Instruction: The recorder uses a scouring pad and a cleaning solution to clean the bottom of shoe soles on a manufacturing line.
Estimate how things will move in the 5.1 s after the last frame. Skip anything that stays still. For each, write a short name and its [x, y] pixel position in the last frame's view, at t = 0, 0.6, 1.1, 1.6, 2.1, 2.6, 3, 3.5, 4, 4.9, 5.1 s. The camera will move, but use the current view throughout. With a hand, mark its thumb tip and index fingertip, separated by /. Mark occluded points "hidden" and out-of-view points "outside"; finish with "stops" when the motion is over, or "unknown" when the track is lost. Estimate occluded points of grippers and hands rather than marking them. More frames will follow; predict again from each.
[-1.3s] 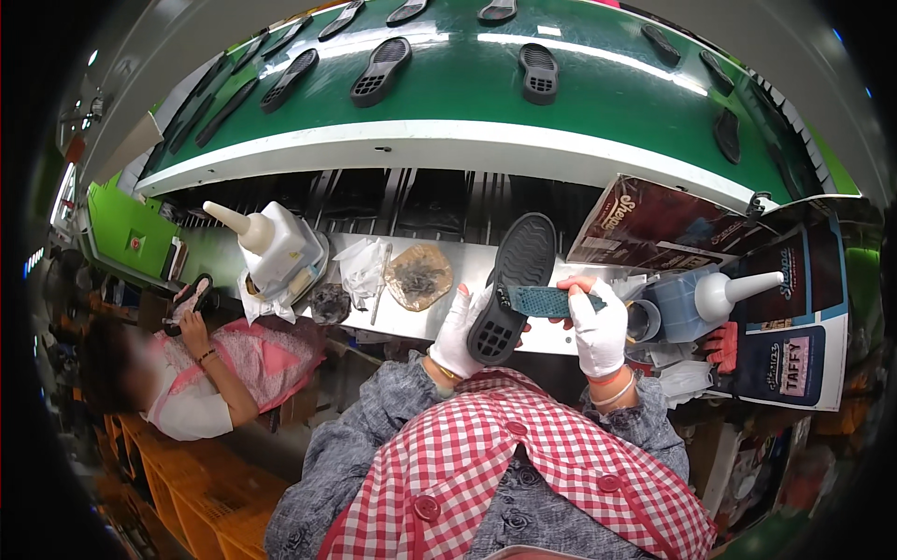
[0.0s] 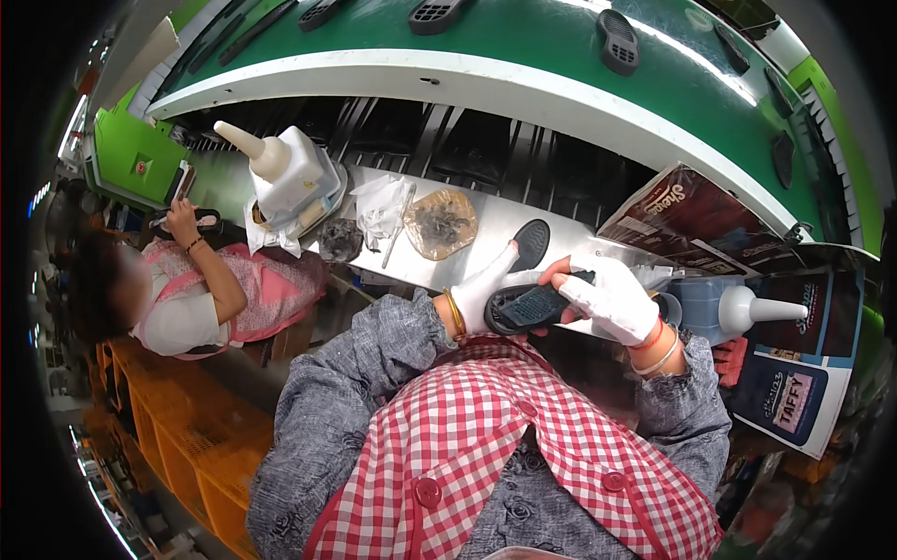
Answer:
black rubber shoe sole: [540, 305] [533, 317] [532, 317] [544, 278] [546, 285] [589, 260] [586, 256] [576, 256] [572, 259] [563, 274] [555, 289]
teal scouring pad strip: [541, 300] [519, 297] [554, 313] [669, 312] [659, 328] [630, 300] [606, 291] [618, 260] [603, 283] [571, 315] [553, 311]
left hand: [510, 245]/[551, 274] [512, 244]/[541, 285] [517, 252]/[534, 305] [516, 260]/[536, 260] [523, 277]/[548, 292] [551, 261]/[589, 272] [546, 264]/[585, 270] [539, 270]/[577, 265] [529, 265]/[571, 267] [515, 251]/[555, 267] [515, 255]/[548, 276]
right hand: [556, 278]/[545, 284] [529, 282]/[519, 283] [575, 301]/[565, 303] [686, 318]/[682, 311] [675, 329]/[669, 323] [662, 302]/[650, 290] [635, 292]/[625, 279] [643, 267]/[637, 251] [634, 280]/[620, 270] [592, 301]/[576, 299] [575, 297]/[560, 297]

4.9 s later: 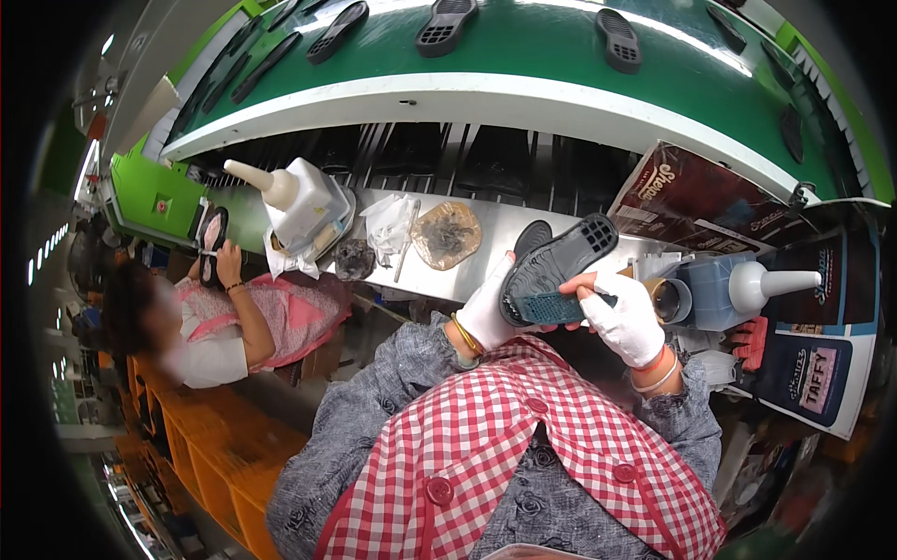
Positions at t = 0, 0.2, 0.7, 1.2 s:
black rubber shoe sole: [556, 269] [550, 284] [519, 305] [513, 304]
teal scouring pad strip: [559, 307] [540, 304] [509, 299] [524, 298]
left hand: [505, 251]/[549, 263] [507, 255]/[544, 273] [500, 267]/[520, 296] [496, 264]/[506, 291]
right hand: [579, 291]/[564, 291] [560, 288]/[547, 290] [521, 278]/[513, 285] [530, 280]/[524, 285]

